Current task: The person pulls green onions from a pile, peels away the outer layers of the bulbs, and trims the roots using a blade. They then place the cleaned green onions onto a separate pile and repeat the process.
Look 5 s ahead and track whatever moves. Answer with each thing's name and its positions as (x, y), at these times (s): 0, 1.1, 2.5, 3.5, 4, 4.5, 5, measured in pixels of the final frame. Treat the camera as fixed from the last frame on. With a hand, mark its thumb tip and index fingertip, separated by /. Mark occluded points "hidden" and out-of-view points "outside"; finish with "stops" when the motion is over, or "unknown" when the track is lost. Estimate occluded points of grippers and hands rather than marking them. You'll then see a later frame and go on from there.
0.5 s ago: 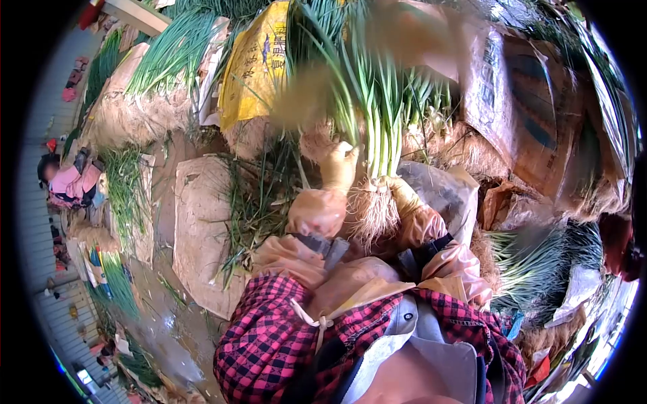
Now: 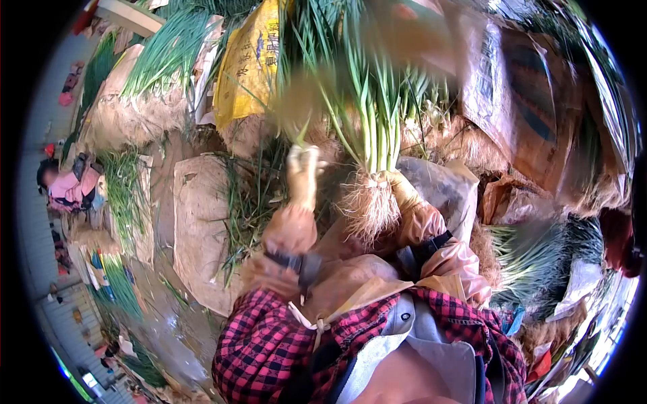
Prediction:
bunch of green onions: (378, 139) (380, 121) (392, 111) (375, 133) (377, 137) (379, 141) (379, 144)
single green onion: hidden hidden (291, 82) (322, 114) (332, 123) (334, 131) (285, 171)
left hand: (314, 149)/(310, 143) (366, 172)/(363, 164) (296, 108)/(293, 110) (324, 133)/(329, 131) (294, 164)/(301, 165) (341, 160)/(345, 156) (366, 209)/(372, 194)
right hand: (376, 177)/(369, 172) (378, 173)/(373, 172) (401, 165)/(378, 142) (370, 178)/(357, 170) (369, 177)/(361, 176) (372, 179)/(363, 176) (376, 182)/(363, 175)

